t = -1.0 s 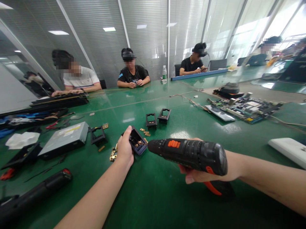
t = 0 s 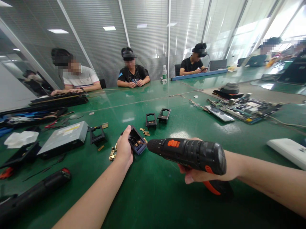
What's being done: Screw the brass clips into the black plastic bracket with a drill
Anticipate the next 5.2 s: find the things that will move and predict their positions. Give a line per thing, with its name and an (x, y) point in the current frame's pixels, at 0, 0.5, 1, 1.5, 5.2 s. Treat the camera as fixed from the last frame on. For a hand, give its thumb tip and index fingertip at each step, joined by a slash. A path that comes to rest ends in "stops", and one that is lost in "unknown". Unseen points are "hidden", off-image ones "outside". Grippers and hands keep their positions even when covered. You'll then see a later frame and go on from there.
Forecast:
black and orange cordless drill: (193, 158) (192, 158) (193, 159) (192, 158) (211, 186)
black plastic bracket with brass clips: (137, 141) (137, 141) (136, 140) (137, 141) (127, 135)
left hand: (130, 127)/(133, 129) (130, 126)/(133, 129) (130, 126)/(133, 129) (130, 126)/(133, 129) (114, 123)/(116, 129)
right hand: (194, 189)/(183, 171) (191, 189)/(168, 156) (190, 190)/(167, 154) (193, 191)/(168, 155) (194, 200)/(188, 181)

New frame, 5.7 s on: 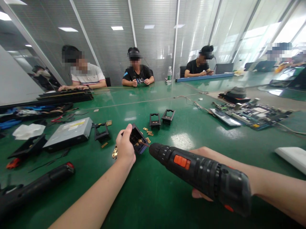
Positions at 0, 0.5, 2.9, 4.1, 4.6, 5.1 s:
black and orange cordless drill: (203, 176) hidden hidden (189, 156) stops
left hand: (129, 124)/(131, 131) (134, 125)/(135, 129) (133, 123)/(137, 131) (135, 126)/(136, 130) (140, 130)/(137, 130) (140, 130)/(137, 130)

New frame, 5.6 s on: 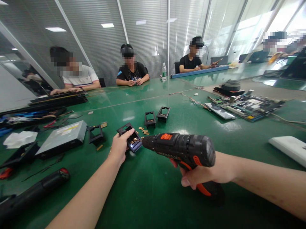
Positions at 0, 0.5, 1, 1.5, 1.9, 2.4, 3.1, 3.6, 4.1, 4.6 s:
right hand: (185, 191)/(178, 173) (184, 193)/(165, 165) (183, 192)/(172, 171) (185, 191)/(178, 173) (184, 191)/(178, 172) (184, 193)/(177, 177) (185, 193)/(183, 179) (185, 193)/(180, 176) (186, 195)/(178, 176) (185, 195)/(181, 178)

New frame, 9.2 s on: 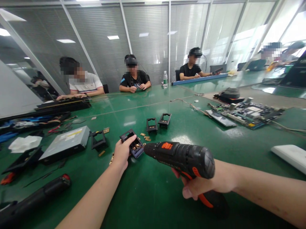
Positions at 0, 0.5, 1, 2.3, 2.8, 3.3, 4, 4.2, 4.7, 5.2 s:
right hand: (188, 203)/(180, 182) (190, 206)/(180, 182) (193, 207)/(179, 180) (189, 204)/(183, 185) (192, 210)/(178, 182) (191, 208)/(181, 184) (187, 208)/(180, 185) (189, 209)/(178, 180) (188, 210)/(178, 182) (186, 207)/(181, 189)

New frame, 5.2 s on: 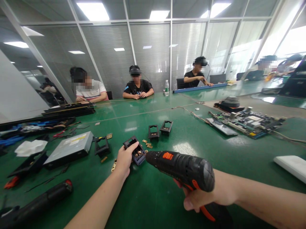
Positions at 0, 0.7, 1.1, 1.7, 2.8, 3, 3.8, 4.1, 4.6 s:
right hand: (189, 218)/(183, 199) (189, 221)/(179, 195) (190, 226)/(178, 193) (187, 218)/(178, 192) (191, 220)/(176, 192) (192, 222)/(177, 191) (188, 219)/(184, 198) (190, 218)/(185, 200) (191, 219)/(179, 191)

